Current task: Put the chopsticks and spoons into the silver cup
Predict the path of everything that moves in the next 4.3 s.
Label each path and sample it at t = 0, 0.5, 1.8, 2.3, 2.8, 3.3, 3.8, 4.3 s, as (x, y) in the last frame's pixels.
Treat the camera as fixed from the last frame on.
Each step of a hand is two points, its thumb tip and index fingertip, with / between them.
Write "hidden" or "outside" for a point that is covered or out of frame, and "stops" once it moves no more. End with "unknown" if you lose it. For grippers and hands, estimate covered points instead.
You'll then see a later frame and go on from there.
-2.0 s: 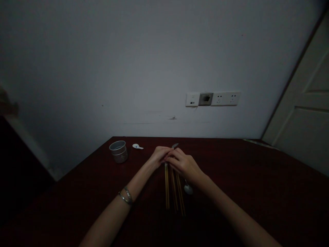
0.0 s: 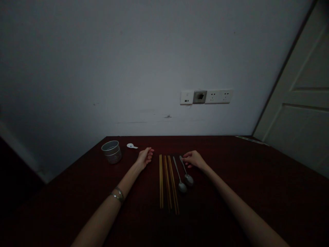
white ceramic spoon: (132, 146) (132, 146) hidden (168, 138) (176, 161) (182, 166) (187, 164) (196, 164)
left hand: (151, 148)/(153, 151) (149, 144)/(150, 147) (139, 145)/(142, 144) (163, 127)/(165, 128) (173, 144)/(175, 145) (173, 145)/(176, 147) (171, 139)/(175, 133) (153, 144)/(154, 142)
right hand: (180, 160)/(183, 158) (190, 152)/(190, 155) (188, 153)/(188, 156) (187, 153)/(188, 156) (183, 145)/(181, 147) (177, 154)/(171, 154) (182, 152)/(181, 151) (193, 156)/(195, 157)

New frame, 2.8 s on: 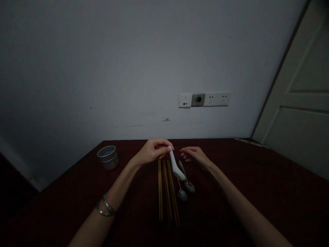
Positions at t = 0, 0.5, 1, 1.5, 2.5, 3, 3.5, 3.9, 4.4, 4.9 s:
white ceramic spoon: (176, 168) (182, 174) (187, 170) (197, 169) (196, 177) (194, 174) stops
left hand: (172, 149)/(174, 151) (173, 151)/(176, 153) (170, 145)/(174, 138) (151, 148)/(152, 146) (150, 156)/(152, 153) (150, 156)/(153, 154) (150, 156)/(153, 154) (150, 156)/(153, 154) (151, 155)/(153, 154) (128, 125)/(118, 116)
right hand: (183, 150)/(181, 152) (177, 161)/(171, 161) (182, 158)/(181, 157) (193, 160)/(195, 161) (192, 167)/(196, 170) (191, 165)/(194, 168) (191, 163)/(195, 167) (191, 163)/(194, 166) (198, 153)/(198, 156) (203, 153)/(201, 155)

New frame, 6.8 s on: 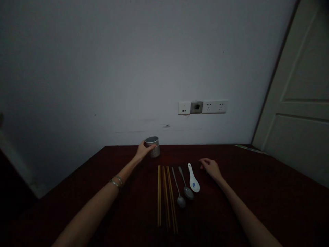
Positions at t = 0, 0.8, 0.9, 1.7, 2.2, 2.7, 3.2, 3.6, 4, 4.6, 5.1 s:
silver cup: (153, 147) (173, 151) stops
left hand: (155, 145)/(151, 141) (177, 152)/(172, 145) (177, 152)/(172, 145) (177, 153)/(171, 145) stops

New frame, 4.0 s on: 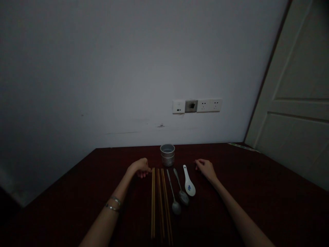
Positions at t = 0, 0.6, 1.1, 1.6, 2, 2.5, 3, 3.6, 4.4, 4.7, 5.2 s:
pair of light wooden chopsticks: (153, 202) (153, 202) (153, 202) (154, 203) (152, 197) (153, 178) (157, 175) (163, 170) (165, 174) (166, 176) (166, 177)
left hand: (151, 171)/(147, 174) (156, 174)/(150, 178) (156, 175)/(152, 177) (157, 175)/(154, 177) (155, 168)/(151, 172) (153, 150)/(150, 156) (159, 148)/(156, 153) (167, 145)/(167, 145) (173, 153)/(175, 151) (175, 156)/(177, 154) (175, 157)/(178, 153)
right hand: (196, 160)/(195, 165) (196, 161)/(194, 165) (196, 162)/(194, 165) (195, 162)/(194, 165) (196, 161)/(194, 163) (163, 159)/(163, 158) (154, 167)/(155, 170) (164, 166)/(160, 166) (176, 148)/(171, 142) (176, 148)/(172, 144) (175, 150)/(172, 146)

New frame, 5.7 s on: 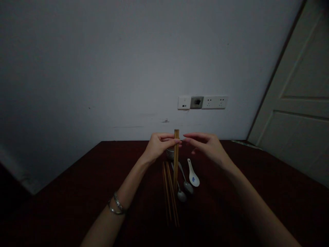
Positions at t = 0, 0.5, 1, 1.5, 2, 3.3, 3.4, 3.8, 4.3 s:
pair of light wooden chopsticks: (176, 159) (173, 157) (174, 159) (175, 161) (180, 152) (174, 131) (173, 132) (173, 136) (173, 136)
left hand: (180, 141)/(181, 140) (176, 137)/(176, 137) (176, 136)/(176, 137) (176, 137)/(177, 138) (154, 143)/(155, 145) (150, 153)/(153, 153) stops
right hand: (186, 140)/(182, 137) (171, 155)/(169, 157) (172, 153)/(170, 155) (171, 154)/(171, 156) (177, 142)/(177, 145) (172, 126)/(172, 128) (171, 128)/(172, 129) (171, 132)/(172, 133) (171, 133)/(172, 134)

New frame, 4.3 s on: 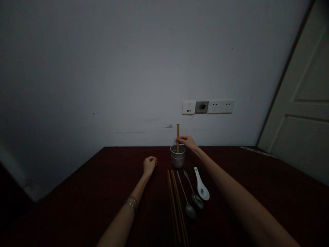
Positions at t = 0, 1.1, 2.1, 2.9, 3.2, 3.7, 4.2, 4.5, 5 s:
pair of brown wooden chopsticks: (172, 204) (172, 204) (172, 204) (173, 201) (172, 201) (172, 197) (174, 181) (178, 183) (182, 173)
left hand: (154, 160)/(157, 160) (155, 160)/(157, 160) (168, 175)/(166, 178) (172, 178)/(167, 177) (173, 178)/(168, 177) (172, 170)/(168, 175) (171, 153)/(168, 159) (175, 155)/(172, 160) (184, 153)/(182, 149)

